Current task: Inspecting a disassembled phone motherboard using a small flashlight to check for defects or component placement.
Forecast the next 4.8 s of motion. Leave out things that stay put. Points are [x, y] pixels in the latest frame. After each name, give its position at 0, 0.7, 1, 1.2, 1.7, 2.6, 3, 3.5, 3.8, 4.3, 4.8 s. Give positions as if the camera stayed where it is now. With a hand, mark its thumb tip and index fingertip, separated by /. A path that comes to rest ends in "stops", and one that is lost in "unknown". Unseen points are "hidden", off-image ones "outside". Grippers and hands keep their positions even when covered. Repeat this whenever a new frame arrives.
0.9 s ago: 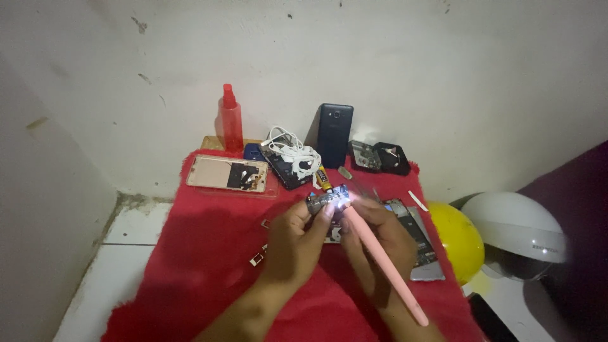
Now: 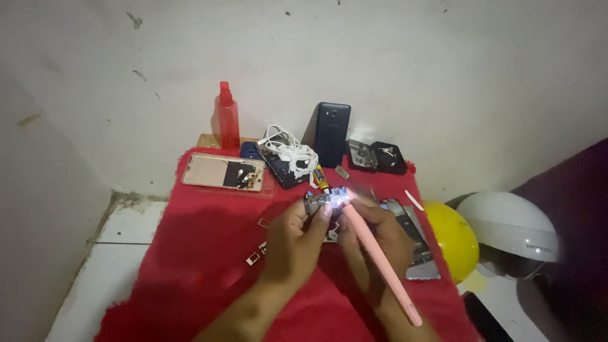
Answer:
phone motherboard: [325, 200] [326, 201] [326, 200] [326, 200] [316, 195] stops
pink pen-shaped flashlight: [380, 261] [381, 263] [381, 261] [382, 260] [392, 249] [369, 248] [369, 248] [370, 246] [371, 246] stops
left hand: [325, 209]/[332, 213] [327, 209]/[335, 209] [327, 209]/[333, 215] [327, 209]/[333, 212] [318, 200]/[326, 196] [316, 198]/[321, 202] [315, 198]/[322, 200] [311, 198]/[321, 200] [311, 197]/[322, 199] [311, 197]/[323, 201] [312, 197]/[321, 212]
right hand: [341, 222]/[352, 202] [341, 220]/[353, 201] [342, 221]/[352, 199] [341, 221]/[351, 199] [363, 224]/[362, 199] [350, 236]/[340, 202] [350, 233]/[341, 200] [351, 232]/[342, 200] [353, 230]/[344, 200] [356, 234]/[347, 202] [359, 234]/[346, 203]

